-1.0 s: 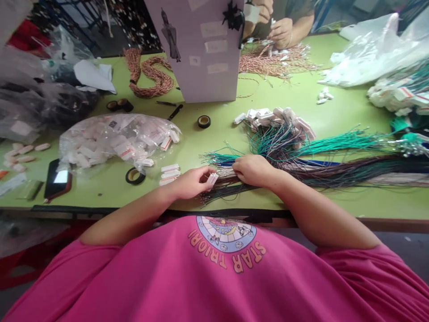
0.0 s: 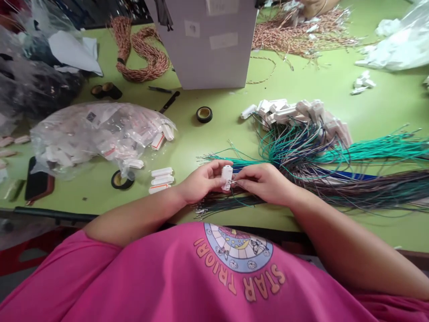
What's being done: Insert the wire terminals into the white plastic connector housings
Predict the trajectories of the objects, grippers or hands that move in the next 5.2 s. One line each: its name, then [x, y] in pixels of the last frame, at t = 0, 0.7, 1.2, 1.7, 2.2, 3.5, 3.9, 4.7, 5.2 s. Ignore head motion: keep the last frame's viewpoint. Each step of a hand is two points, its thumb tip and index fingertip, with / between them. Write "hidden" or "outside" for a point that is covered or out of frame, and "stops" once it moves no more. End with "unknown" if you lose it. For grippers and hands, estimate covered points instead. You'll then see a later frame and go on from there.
white plastic connector housing: [227, 177] [225, 176] [229, 180] [226, 188] [228, 187] [230, 179] [230, 180] [232, 193] [226, 182]
left hand: [232, 180]/[232, 166] [230, 178]/[229, 166] [237, 183]/[233, 171] [230, 196]/[232, 183] [233, 195]/[234, 182] [236, 185]/[234, 171] [237, 187]/[233, 175] [234, 206]/[237, 191] [232, 190]/[233, 176]
right hand: [240, 182]/[235, 186] [242, 178]/[246, 187] [238, 184]/[240, 190] [245, 170]/[246, 177] [254, 168]/[251, 175] [238, 181]/[240, 186] [239, 180]/[238, 186] [245, 164]/[243, 169] [253, 165]/[250, 166]

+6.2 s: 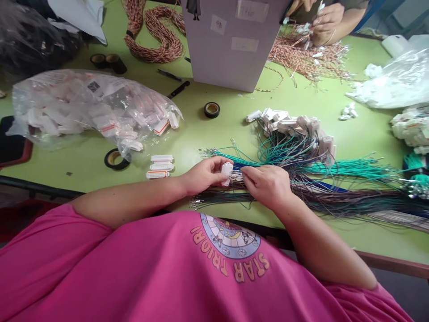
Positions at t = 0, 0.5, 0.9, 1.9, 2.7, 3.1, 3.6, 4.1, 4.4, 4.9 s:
white plastic connector housing: [227, 172] [229, 175] [228, 170] [337, 144] stops
white plastic connector housing: [158, 174] [158, 174] [158, 174] hidden [159, 158] [201, 156] [211, 172] [218, 166] [218, 163] [206, 169]
white plastic connector housing: [162, 166] [162, 166] [162, 166] hidden hidden [192, 153] [205, 169] [199, 166] [198, 170] [191, 163]
white plastic connector housing: [162, 158] [162, 158] [162, 158] hidden hidden [185, 164] [194, 169] [189, 165] [188, 165] hidden
left hand: [231, 177]/[232, 165] [234, 183]/[236, 169] [236, 176]/[232, 165] [176, 178]/[181, 154] [161, 161]/[168, 151] [197, 149]/[207, 143] [208, 169]/[218, 158] [201, 169]/[209, 157] [204, 170]/[210, 163] [209, 174]/[212, 162]
right hand: [245, 173]/[245, 178] [238, 177]/[234, 181] [240, 170]/[238, 174] unknown

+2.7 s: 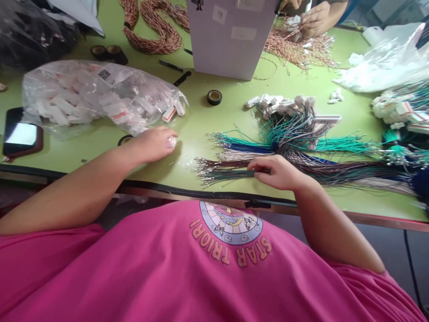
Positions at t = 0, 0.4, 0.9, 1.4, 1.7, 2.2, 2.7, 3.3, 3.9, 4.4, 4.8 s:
white plastic connector housing: [172, 141] [217, 129] [225, 144] [233, 136] [233, 131] [221, 141] [220, 143] [220, 143] [221, 145] stops
white plastic connector housing: hidden [209, 128] [219, 146] [214, 143] [215, 146] [208, 140] [208, 141] [208, 144] [210, 146] stops
white plastic connector housing: hidden [201, 140] [208, 146] [204, 143] [205, 142] hidden hidden hidden hidden hidden hidden
left hand: [172, 145]/[177, 137] [211, 126]/[217, 124] [221, 145]/[226, 138] [214, 145]/[219, 137] [218, 144]/[222, 140] [222, 148]/[222, 141] [221, 151]/[225, 139] [222, 155]/[226, 140] [226, 159]/[227, 144] [223, 161]/[228, 146] [217, 161]/[226, 147]
right hand: [257, 175]/[248, 175] [226, 171]/[223, 174] [238, 147]/[236, 149] [241, 148]/[237, 149] [241, 150]/[236, 149] [227, 166]/[222, 167] [236, 153]/[233, 157] [235, 155]/[232, 160] [231, 157]/[230, 163] [240, 151]/[237, 157] [244, 162]/[244, 166]

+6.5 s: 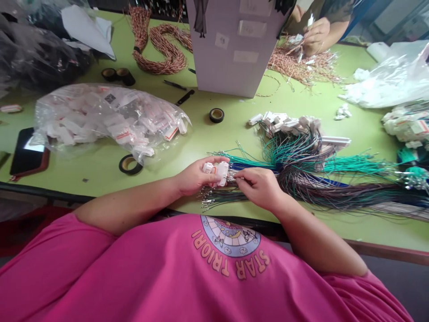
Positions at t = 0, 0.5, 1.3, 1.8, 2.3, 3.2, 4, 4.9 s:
white plastic connector housing: [223, 173] [222, 173] [219, 181] [222, 180] [234, 164] [234, 167] [229, 171] [236, 166]
white plastic connector housing: [209, 168] [209, 169] [209, 177] [212, 174] [223, 159] [224, 163] [220, 165] [224, 161]
left hand: [224, 179]/[228, 161] [226, 180]/[228, 163] [219, 189]/[226, 176] [222, 186]/[230, 174] [239, 171]/[239, 155] [239, 174]/[237, 162] [232, 178]/[232, 167] [240, 172]/[241, 159]
right hand: [238, 177]/[234, 180] [238, 181]/[237, 185] [253, 172]/[250, 176] [252, 172]/[247, 172] [248, 168]/[245, 172] [243, 171]/[241, 176] [250, 166]/[246, 168] [254, 164]/[248, 163]

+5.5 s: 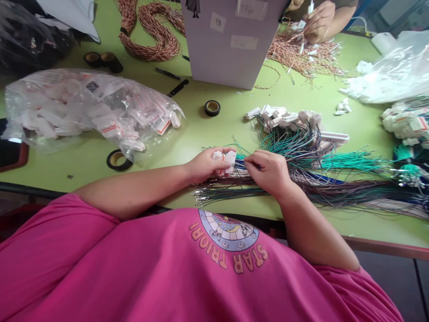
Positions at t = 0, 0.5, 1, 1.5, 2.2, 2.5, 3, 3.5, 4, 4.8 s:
left hand: [234, 166]/[236, 153] [235, 168]/[234, 157] [235, 170]/[233, 158] [236, 173]/[232, 159] [234, 173]/[234, 159] stops
right hand: [248, 160]/[243, 167] [239, 165]/[238, 171] [236, 166]/[234, 171] [244, 164]/[240, 167] [254, 154]/[249, 152] [256, 155]/[256, 160] [251, 167]/[248, 168] [252, 167]/[246, 169] [248, 168]/[246, 174] [240, 170]/[241, 175]

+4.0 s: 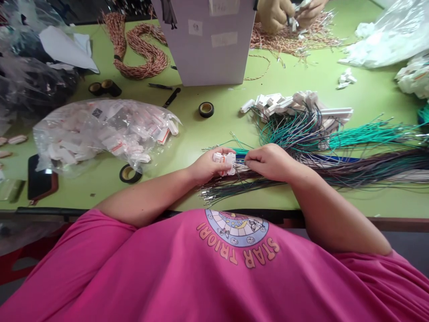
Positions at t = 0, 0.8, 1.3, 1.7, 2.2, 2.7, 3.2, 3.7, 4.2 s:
white plastic connector housing: [219, 157] [219, 157] [221, 157] [219, 157] [216, 159] [201, 159] [203, 162] [207, 167] [211, 169]
white plastic connector housing: hidden hidden hidden hidden hidden [188, 157] [188, 159] [191, 162] [194, 167]
left hand: [234, 167]/[234, 154] [236, 169]/[235, 157] [236, 167]/[235, 155] [230, 174]/[232, 157] [218, 171]/[225, 146] [205, 166]/[208, 148] [205, 168]/[208, 151] [205, 175]/[211, 159] [212, 178]/[215, 158]
right hand: [248, 161]/[248, 168] [241, 165]/[244, 170] [237, 166]/[243, 168] unknown

